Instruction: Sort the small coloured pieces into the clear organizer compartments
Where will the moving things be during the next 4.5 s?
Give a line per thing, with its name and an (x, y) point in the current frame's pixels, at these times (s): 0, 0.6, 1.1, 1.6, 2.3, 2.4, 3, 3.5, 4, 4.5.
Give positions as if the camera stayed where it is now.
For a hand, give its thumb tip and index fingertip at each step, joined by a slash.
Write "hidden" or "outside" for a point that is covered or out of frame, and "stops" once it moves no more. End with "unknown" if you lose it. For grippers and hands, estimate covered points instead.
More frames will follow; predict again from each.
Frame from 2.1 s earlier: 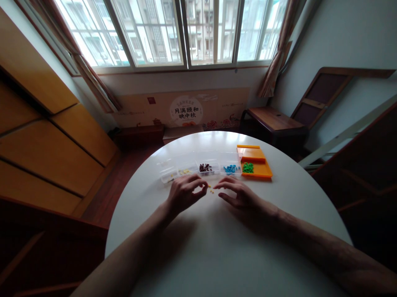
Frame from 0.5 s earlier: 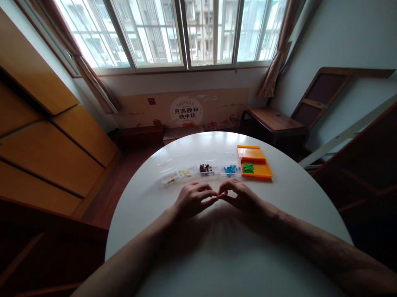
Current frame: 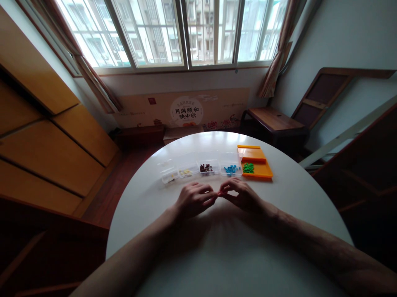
small yellow piece: (209, 187) (209, 187) (210, 188) (214, 191) (216, 195) (216, 194) hidden hidden hidden hidden
left hand: (215, 196)/(216, 198) (179, 172)/(179, 172) (173, 174)/(172, 175) (180, 170)/(176, 174) (213, 196)/(215, 196) (212, 195)/(214, 196) (175, 173)/(175, 174) (172, 175)/(171, 176) (188, 175)/(187, 176) (219, 200)/(217, 201)
right hand: (220, 195)/(222, 192) (219, 199)/(209, 188) (218, 202)/(209, 192) (221, 194)/(216, 192) (220, 196)/(220, 196) (220, 195)/(219, 194) (219, 196)/(213, 195) (220, 195)/(219, 197) stops

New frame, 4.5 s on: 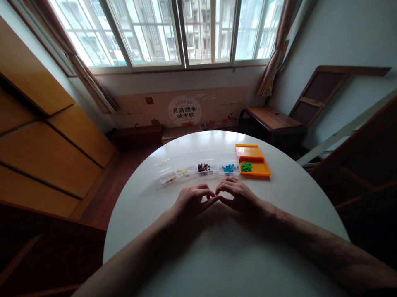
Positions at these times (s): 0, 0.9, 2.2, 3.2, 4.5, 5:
left hand: (217, 199)/(215, 200) (202, 187)/(202, 189) (171, 175)/(171, 176) (203, 196)/(203, 194) (169, 174)/(168, 177) (179, 173)/(178, 177)
right hand: (217, 197)/(218, 196) (218, 199)/(215, 195) (217, 204)/(209, 199) (216, 198)/(207, 195) (217, 195)/(213, 197) (218, 192)/(217, 195)

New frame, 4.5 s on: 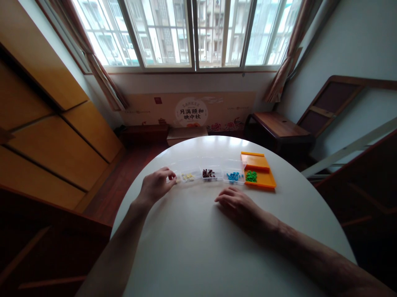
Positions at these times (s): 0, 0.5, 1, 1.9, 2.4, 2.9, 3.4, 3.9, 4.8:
left hand: (175, 178)/(174, 180) (186, 178)/(183, 181) (208, 199)/(208, 200) (222, 205)/(218, 207) (222, 208)/(219, 208) (208, 191)/(207, 193) (176, 174)/(175, 175) (173, 175)/(173, 176) (211, 198)/(213, 189)

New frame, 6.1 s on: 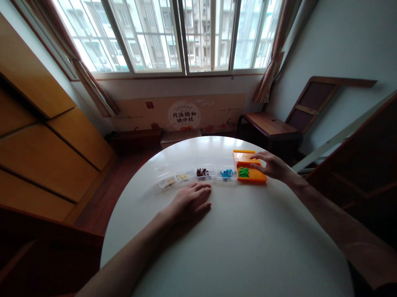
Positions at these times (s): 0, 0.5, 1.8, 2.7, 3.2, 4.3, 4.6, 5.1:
orange plastic case: (249, 167) (249, 166) (250, 165) (250, 168) (249, 168) (255, 187) (252, 195) (252, 196)
left hand: (210, 205)/(211, 193) (211, 203)/(214, 192) (281, 200)/(277, 197) (240, 197)/(241, 189) (236, 195)/(236, 182) (242, 207)/(239, 191) (243, 208)/(239, 183) (240, 206)/(243, 187)
right hand: (252, 164)/(249, 160) (250, 162)/(249, 160) (252, 158)/(253, 152) (252, 158)/(253, 153) (250, 155)/(253, 151) (271, 165)/(270, 160) (273, 198)/(266, 192) (264, 211)/(256, 192)

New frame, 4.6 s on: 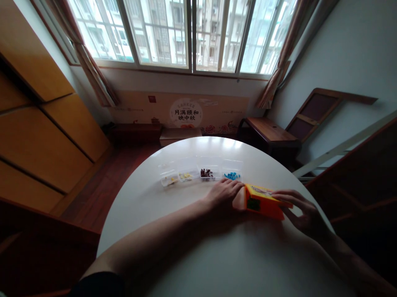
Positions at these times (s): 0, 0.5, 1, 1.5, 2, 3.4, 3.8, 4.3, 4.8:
orange plastic case: (263, 200) (264, 202) (268, 194) (259, 174) (268, 175) stops
clear box of blue pieces: (231, 175) (231, 175) (231, 175) (231, 175) (235, 179) (259, 169) stops
left hand: (248, 213)/(245, 187) (245, 211)/(249, 191) (248, 211)/(248, 193) (247, 210)/(243, 198) (239, 188)/(238, 177) (237, 189)/(238, 176) (237, 193)/(238, 180) (237, 195)/(236, 188) (221, 173)/(222, 151)
right hand: (281, 206)/(274, 198) (269, 217)/(262, 197) (264, 204)/(272, 188) (252, 175)/(262, 166) (239, 172)/(232, 169) (263, 174)/(256, 161) (258, 176)/(253, 161) (256, 173)/(253, 157) (232, 172)/(231, 152)

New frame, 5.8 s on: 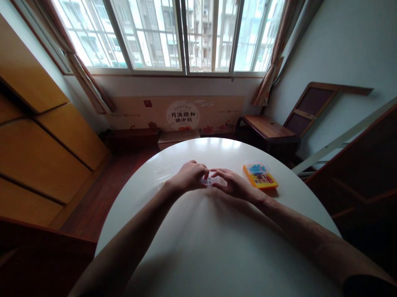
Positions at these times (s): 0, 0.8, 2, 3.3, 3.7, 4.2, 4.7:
clear box of brown pieces: (208, 179) (220, 182) (263, 178) stops
clear box of yellow pieces: (185, 179) (185, 179) (185, 179) (198, 187) (207, 187) (248, 174) (262, 167)
left hand: (207, 185)/(204, 182) (213, 194)/(215, 177) (189, 181)/(190, 158) (201, 198)/(198, 185) (208, 200)/(207, 186) (223, 199)/(224, 178) (224, 198)/(224, 180)
right hand: (214, 186)/(210, 178) (228, 190)/(223, 178) (260, 187)/(253, 178) (207, 195)/(203, 193) (208, 197)/(206, 189) (246, 183)/(248, 169) (257, 171)/(265, 162)

